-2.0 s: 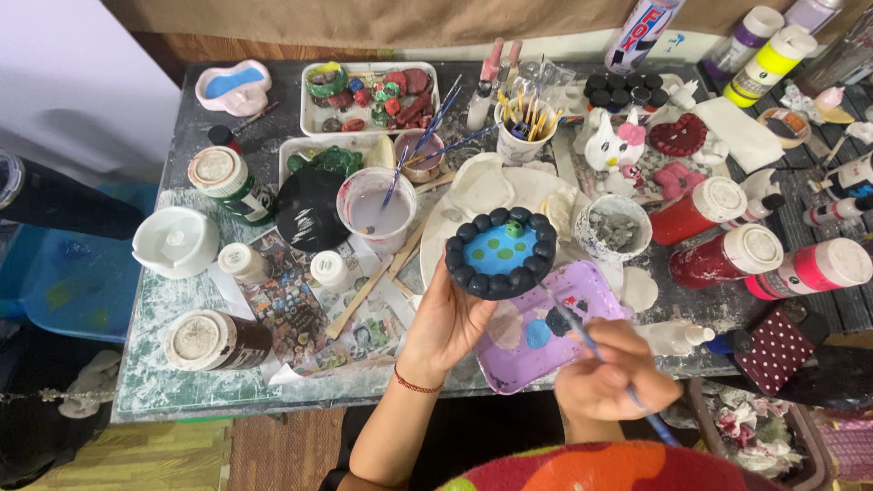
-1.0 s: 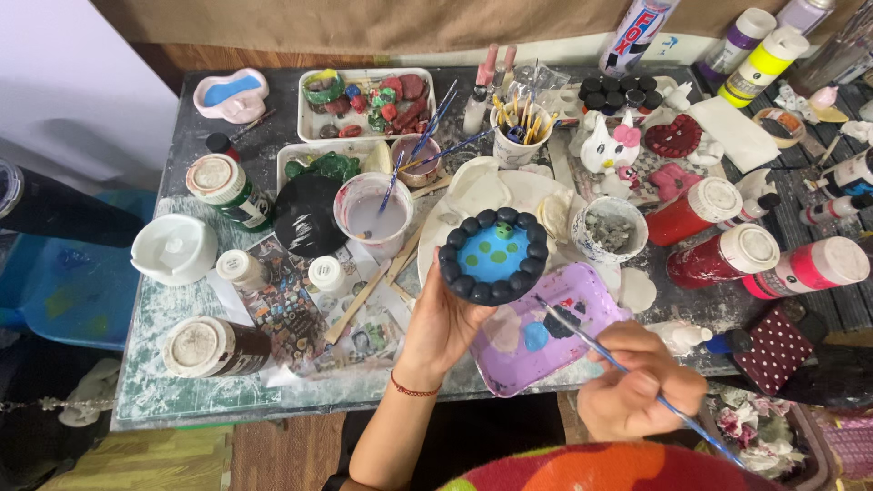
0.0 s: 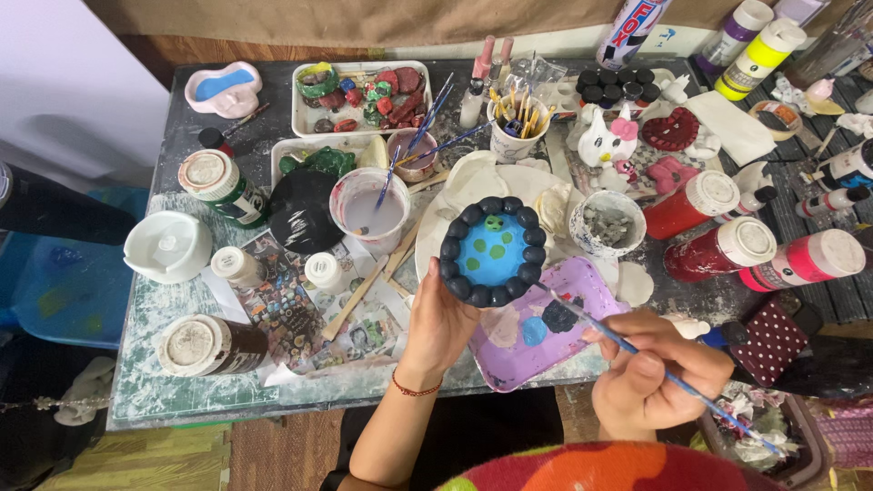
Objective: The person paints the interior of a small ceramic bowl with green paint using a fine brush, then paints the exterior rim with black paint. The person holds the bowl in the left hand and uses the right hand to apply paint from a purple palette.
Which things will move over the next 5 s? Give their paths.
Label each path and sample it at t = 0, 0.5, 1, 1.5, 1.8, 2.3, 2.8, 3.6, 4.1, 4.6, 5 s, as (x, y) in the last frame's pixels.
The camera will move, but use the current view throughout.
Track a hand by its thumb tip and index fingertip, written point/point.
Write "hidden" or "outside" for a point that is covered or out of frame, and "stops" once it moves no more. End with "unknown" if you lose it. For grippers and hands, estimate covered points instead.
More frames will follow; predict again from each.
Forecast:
black-rimmed blue pond bowl: (492, 251) (488, 251) (491, 253) (490, 249) (489, 247) (489, 252) (489, 272) (467, 272) (463, 269) (451, 264) (442, 262)
fine blue-handled paintbrush: (657, 368) (620, 374) (642, 380) (596, 377) (598, 377) (665, 377) (649, 380) (576, 373) (592, 374) (523, 379) (526, 373)
left hand: (430, 259)/(473, 243) (426, 261)/(469, 242) (428, 261)/(472, 247) (429, 261)/(471, 244) (426, 262)/(469, 245) (425, 255)/(469, 235) (426, 249)/(488, 242) (426, 254)/(472, 243) (416, 262)/(461, 243) (413, 259)/(447, 239) (399, 258)/(437, 238)
right hand: (648, 363)/(658, 338) (619, 369)/(639, 349) (623, 352)/(630, 334) (594, 367)/(607, 349) (593, 358)/(604, 343) (669, 361)/(674, 341) (656, 367)/(657, 353) (588, 382)/(592, 359) (587, 365)/(593, 346) (529, 390)/(536, 371) (528, 377)/(533, 364)

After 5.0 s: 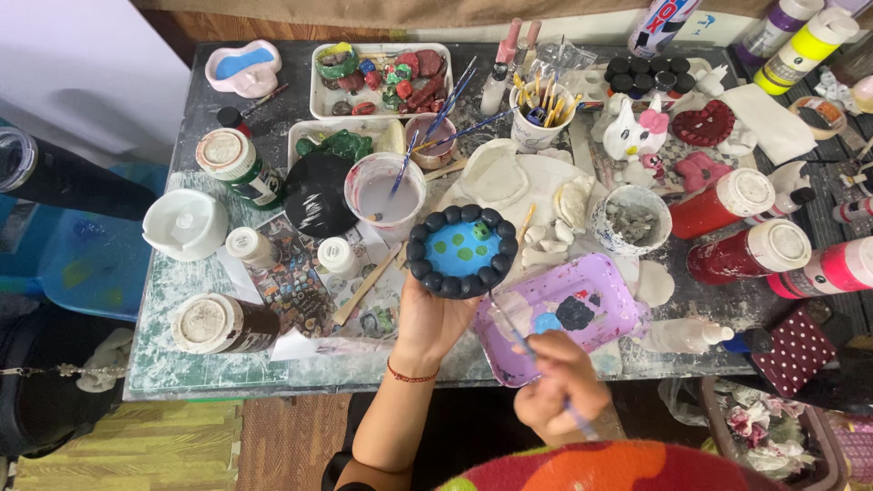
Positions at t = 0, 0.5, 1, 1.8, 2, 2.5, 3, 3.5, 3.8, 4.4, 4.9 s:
black-rimmed blue pond bowl: (461, 251) (469, 253) (467, 252) (449, 269) (456, 272) (469, 271) (477, 274) (486, 266) (479, 263) (470, 261) (453, 255)
fine blue-handled paintbrush: (543, 368) (591, 370) (583, 371) (618, 374) (630, 373) (693, 365) (644, 366) (676, 376) (590, 383) (552, 397) (524, 378)
left hand: (417, 246)/(457, 226) (422, 246)/(465, 226) (421, 247)/(461, 226) (414, 245)/(448, 236) (427, 245)/(456, 238) (432, 244)/(468, 245) (450, 247)/(479, 240) (440, 242)/(484, 227) (440, 238)/(480, 227) (425, 248)/(466, 229) (412, 244)/(441, 225)
right hand: (545, 373)/(551, 359) (583, 348)/(589, 335) (582, 351)/(585, 338) (627, 366)/(622, 350) (640, 364)/(633, 350) (681, 350)/(691, 352) (621, 345)/(635, 350) (667, 366)/(671, 365) (596, 399)/(603, 386) (546, 390)/(559, 379) (524, 386)/(539, 375)

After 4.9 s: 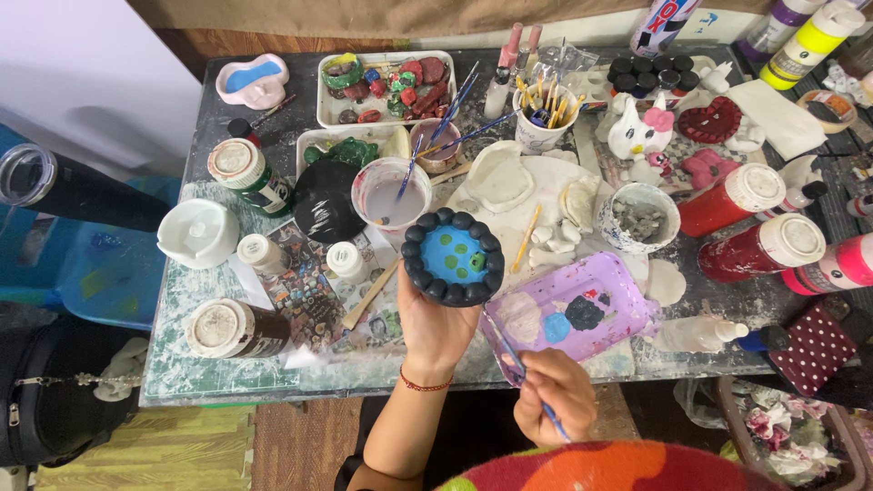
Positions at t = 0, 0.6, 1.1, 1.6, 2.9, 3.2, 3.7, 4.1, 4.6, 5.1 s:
fine blue-handled paintbrush: (527, 378) (563, 367) (591, 370) (588, 360) (569, 383) (583, 350) (578, 361) (567, 362) (549, 366) (575, 355)
left hand: (413, 246)/(441, 227) (413, 246)/(450, 225) (411, 244)/(450, 222) (403, 248)/(441, 226) (404, 242)/(438, 222) (410, 238)/(455, 220) (427, 239)/(472, 227) (419, 236)/(458, 223) (414, 243)/(452, 216) (422, 242)/(457, 228)
right hand: (527, 386)/(542, 375) (550, 365)/(566, 350) (586, 356)/(599, 352) (585, 356)/(604, 346) (553, 360)/(563, 356) (579, 350)/(600, 341) (571, 358)/(593, 346) (561, 362)/(583, 349) (549, 371)/(569, 361) (579, 355)/(583, 345)

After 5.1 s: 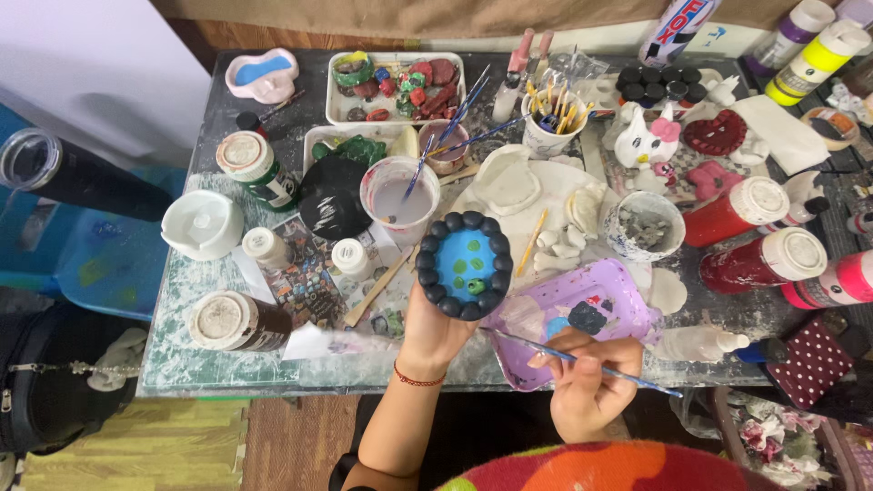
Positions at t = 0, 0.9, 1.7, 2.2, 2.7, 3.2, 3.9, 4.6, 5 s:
black-rimmed blue pond bowl: (464, 265) (470, 208) (498, 128) (499, 118) (487, 108) (486, 110) (479, 107) (475, 101) (463, 105)
fine blue-handled paintbrush: (582, 361) (613, 331) (660, 245) (661, 204) (644, 208) (663, 183) (668, 178) (691, 210) (716, 179)
left hand: (432, 244)/(468, 230) (435, 186)/(470, 172) (460, 93)/(498, 80) (461, 82)/(507, 68) (451, 81)/(486, 76) (454, 80)/(498, 50) (441, 79)/(471, 58) (430, 76)/(462, 62) (417, 78)/(451, 61)
right hand: (587, 361)/(590, 352) (618, 344)/(636, 311) (644, 242)/(672, 231) (674, 203)/(701, 198) (665, 199)/(675, 207) (702, 163)/(690, 180) (689, 161)/(680, 181) (696, 174)/(706, 181) (706, 162)/(717, 168)

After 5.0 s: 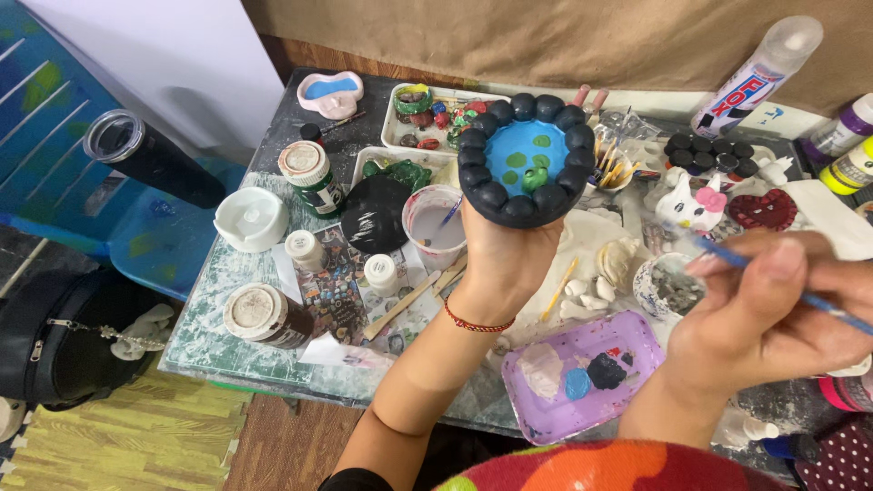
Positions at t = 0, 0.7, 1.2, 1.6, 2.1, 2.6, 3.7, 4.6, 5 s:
black-rimmed blue pond bowl: (525, 160) (505, 155) (523, 156) (526, 157) (510, 159) (516, 156) (522, 155) (537, 155) (535, 153)
fine blue-handled paintbrush: (777, 281) (727, 307) (711, 298) (724, 294) (704, 354) (715, 349) (716, 349) (708, 346) (719, 305)
left hand: (486, 127)/(522, 118) (467, 137)/(499, 121) (488, 117)/(524, 121) (491, 123)/(528, 118) (471, 127)/(513, 119) (472, 126)/(518, 120) (482, 122)/(523, 123) (512, 138)/(560, 112) (523, 129)/(581, 97)
right hand: (770, 262)/(780, 269) (725, 289)/(740, 287) (718, 288)/(751, 278) (720, 279)/(750, 272) (665, 304)/(706, 297) (686, 307)/(692, 331) (682, 305)/(704, 324) (666, 302)/(717, 306) (670, 272)/(723, 280)

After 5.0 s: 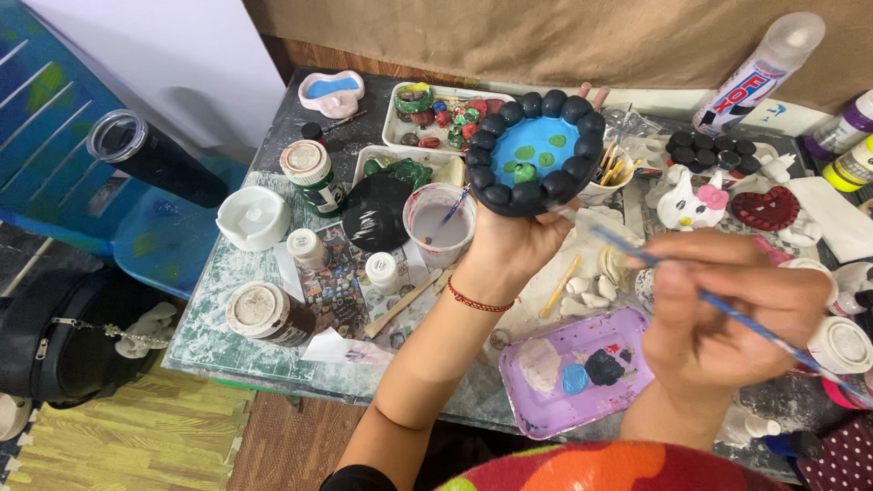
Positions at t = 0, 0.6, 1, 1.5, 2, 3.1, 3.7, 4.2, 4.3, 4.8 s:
black-rimmed blue pond bowl: (533, 151) (530, 150) (530, 148) (542, 156) (542, 154) (665, 238) (670, 231) (674, 246) (670, 248) (664, 244)
fine blue-handled paintbrush: (716, 301) (680, 274) (726, 254) (698, 227) (715, 256) (685, 434) (671, 429) (827, 457) (825, 464) (806, 455)
left hand: (521, 128)/(578, 96) (505, 120)/(552, 91) (501, 116)/(544, 100) (512, 124)/(544, 118) (508, 125)/(548, 114) (645, 212)/(685, 215) (658, 196)/(698, 202) (678, 208)/(722, 215) (676, 210)/(718, 219) (666, 211)/(718, 219)
right hand: (668, 269)/(721, 277) (659, 259)/(709, 257) (728, 240)/(750, 245) (706, 212)/(709, 233) (733, 241)/(740, 251) (660, 409)/(677, 418) (650, 404)/(667, 416) (849, 466)/(835, 455) (851, 471)/(850, 453) (816, 435)/(832, 422)

